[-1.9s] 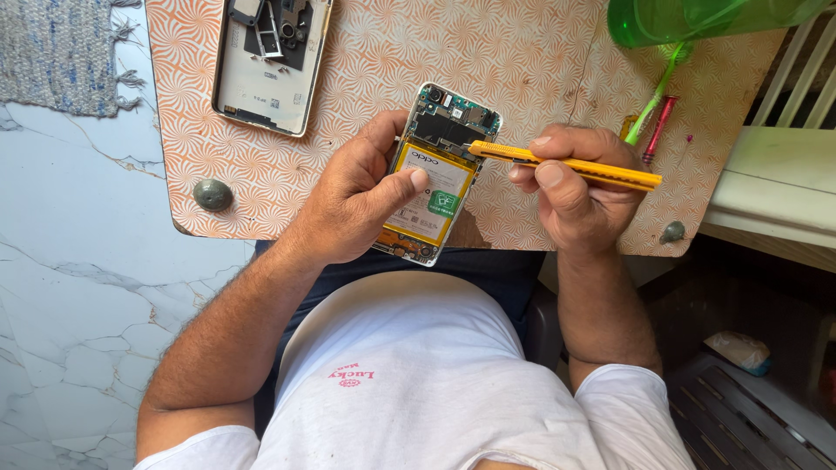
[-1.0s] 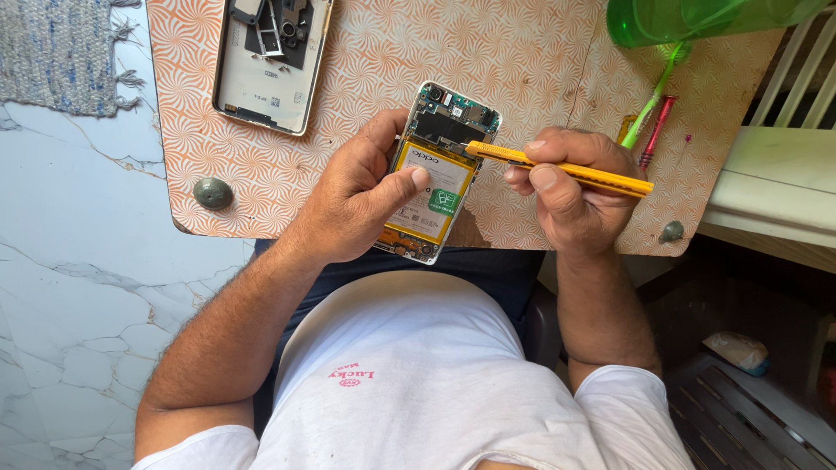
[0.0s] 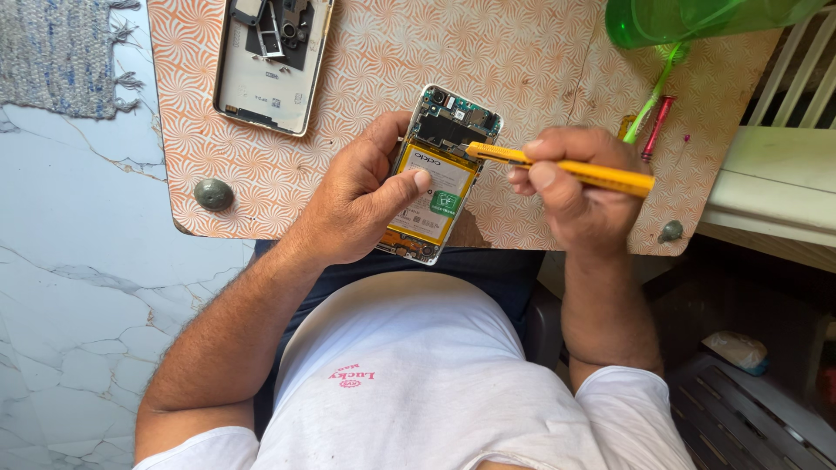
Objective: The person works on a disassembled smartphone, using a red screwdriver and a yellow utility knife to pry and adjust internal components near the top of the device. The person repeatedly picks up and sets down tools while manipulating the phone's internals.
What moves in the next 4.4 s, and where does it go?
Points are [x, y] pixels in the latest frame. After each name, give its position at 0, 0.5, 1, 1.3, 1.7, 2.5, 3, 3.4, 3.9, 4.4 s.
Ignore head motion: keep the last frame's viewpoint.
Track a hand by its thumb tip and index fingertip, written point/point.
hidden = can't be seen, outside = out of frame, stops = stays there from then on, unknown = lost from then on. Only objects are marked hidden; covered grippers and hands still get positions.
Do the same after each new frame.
yellow utility knife: [559, 167] [557, 140] [556, 138] [558, 146] [567, 151] [570, 152] [573, 157] [571, 166] [567, 154] [571, 176]
right hand: [543, 164]/[540, 149] [550, 140]/[539, 132] [552, 138]/[538, 135] [553, 147]/[540, 138] [560, 153]/[551, 140] [564, 153]/[553, 144] [564, 157]/[555, 147] [560, 165]/[557, 151] [562, 155]/[551, 145] [555, 184]/[558, 164]

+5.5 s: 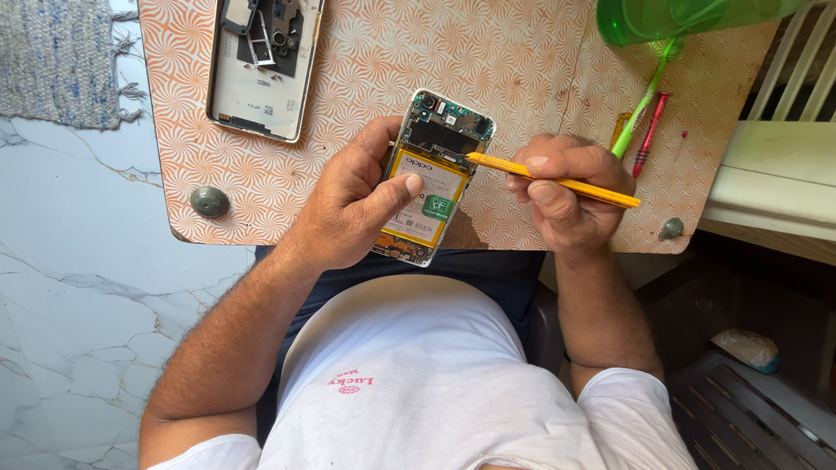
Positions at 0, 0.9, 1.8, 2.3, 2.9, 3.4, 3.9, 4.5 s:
opened smartphone with exposed battery: [430, 178] [437, 189] [433, 198] [466, 337] [482, 340] [485, 301] [482, 313] [488, 305]
yellow utility knife: [551, 179] [548, 175] [579, 168] [585, 301] [608, 295] [616, 248] [618, 272] [613, 266]
left hand: [418, 183]/[429, 132] [418, 202]/[424, 147] [420, 207]/[431, 151] [453, 338]/[471, 271] [467, 347]/[489, 282] [466, 308]/[490, 243] [455, 319]/[462, 273] [468, 312]/[471, 276]
right hand: [537, 186]/[541, 168] [493, 196]/[533, 186] [507, 193]/[558, 167] [515, 339]/[575, 280] [544, 327]/[596, 280] [546, 300]/[604, 238] [555, 328]/[613, 271] [538, 328]/[615, 262]

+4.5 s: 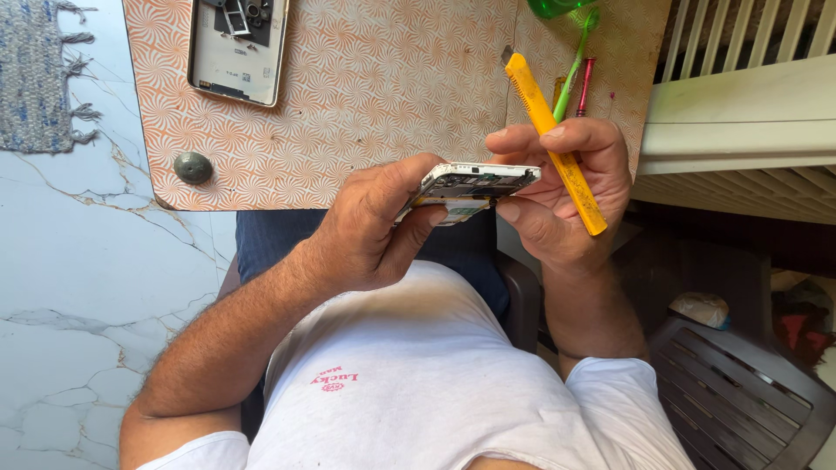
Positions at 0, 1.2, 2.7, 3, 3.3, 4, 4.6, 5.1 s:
opened smartphone with exposed battery: [462, 196] [425, 161] [412, 150] [409, 155] [409, 155] [419, 163] [423, 169] [423, 170]
yellow utility knife: [555, 142] [542, 208] [494, 157] [515, 144] [545, 148] [546, 146] [535, 134] [529, 123]
left hand: [446, 212]/[446, 164] [406, 168]/[418, 115] [401, 142]/[413, 103] [396, 143]/[413, 99] [394, 144]/[411, 95] [403, 157]/[418, 106] [413, 167]/[426, 112] [413, 168]/[425, 114]
right hand: [505, 211]/[557, 139] [562, 220]/[535, 186] [484, 163]/[492, 146] [504, 146]/[519, 129] [533, 150]/[549, 134] [532, 148]/[546, 134] [523, 137]/[534, 121] [521, 127]/[526, 110]

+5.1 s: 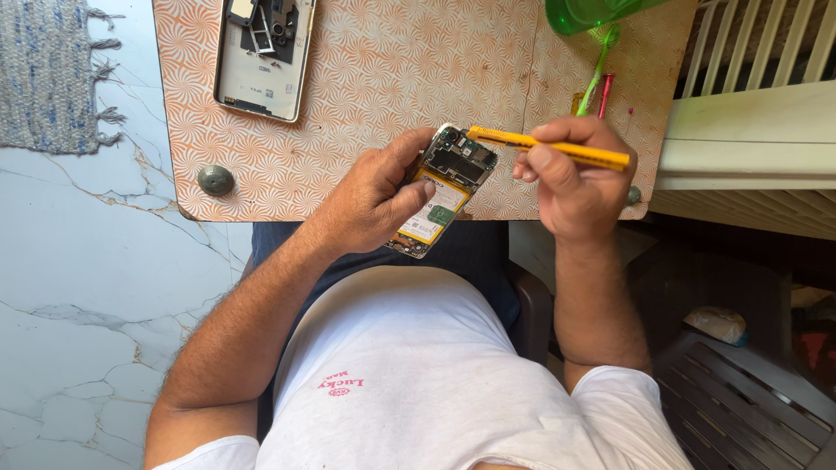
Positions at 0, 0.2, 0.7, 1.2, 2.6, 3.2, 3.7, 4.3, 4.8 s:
opened smartphone with exposed battery: [439, 189] [439, 191] [427, 181] stops
yellow utility knife: [547, 146] [545, 131] [548, 177] [555, 178] [516, 126] [515, 126] [513, 125] [535, 197] [538, 184]
left hand: [429, 188]/[443, 134] [425, 187]/[442, 135] [414, 171]/[431, 122] [417, 159]/[431, 143] [417, 163]/[429, 133] [416, 164]/[428, 134] [408, 160]/[430, 130] [407, 171]/[429, 123] [410, 172]/[432, 123]
right hand: [539, 151]/[545, 133] [545, 131]/[544, 121] [537, 177]/[547, 161] [543, 181]/[558, 164] [462, 170]/[507, 127] [468, 163]/[507, 126] [467, 164]/[507, 127] [545, 210]/[544, 180] [532, 195]/[546, 169]

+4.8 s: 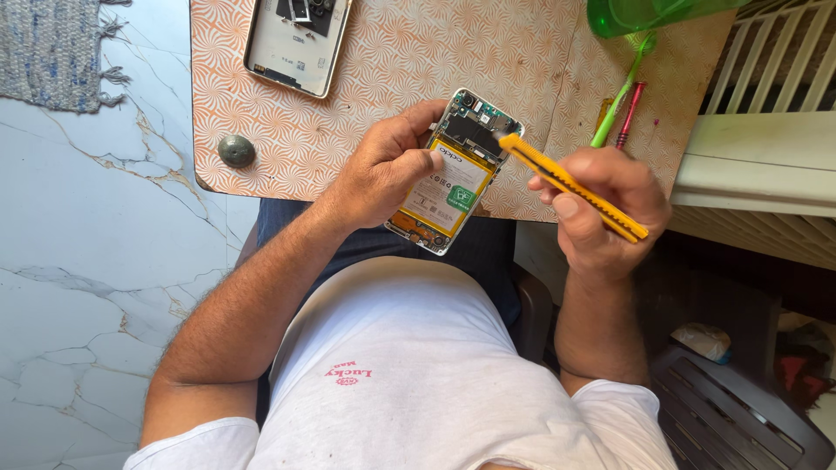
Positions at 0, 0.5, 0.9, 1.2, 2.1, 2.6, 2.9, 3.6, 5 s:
opened smartphone with exposed battery: [455, 171] [460, 180] [461, 184] [462, 184] [463, 186] [458, 190] [465, 184] [475, 172] [471, 189]
yellow utility knife: [572, 187] [597, 160] [585, 146] [583, 147] [587, 130] [605, 138] [596, 146] [592, 163] [587, 152]
left hand: [436, 162]/[462, 114] [440, 171]/[470, 120] [442, 174]/[471, 123] [443, 175]/[472, 124] [445, 180]/[479, 131] [439, 183]/[479, 135] [440, 181]/[478, 121] [453, 172]/[476, 111] [448, 185]/[479, 125]
right hand: [564, 198]/[582, 173] [580, 161]/[597, 144] [569, 150]/[586, 131] [565, 150]/[583, 131] [572, 133]/[584, 119] [596, 141]/[605, 129] [587, 151]/[598, 138] [582, 172]/[605, 155] [571, 159]/[592, 139]

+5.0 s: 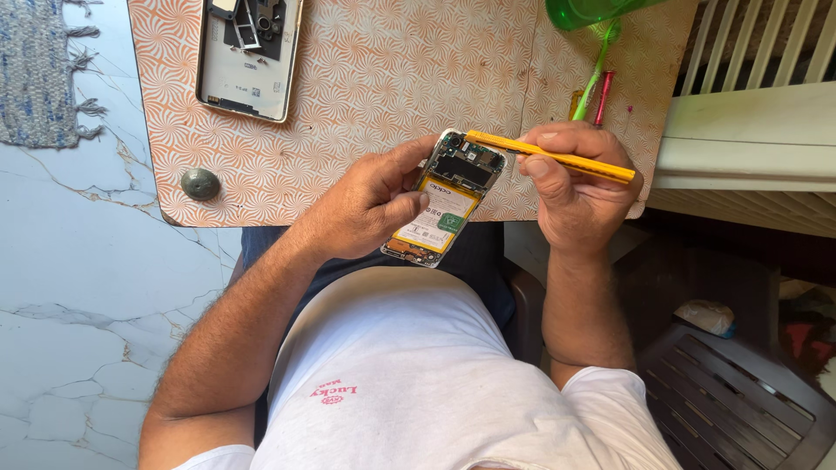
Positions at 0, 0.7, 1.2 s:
yellow utility knife: [549, 155] [554, 152] [589, 142]
right hand: [534, 163]/[552, 142] [536, 155]/[551, 140] [581, 145]/[580, 128]

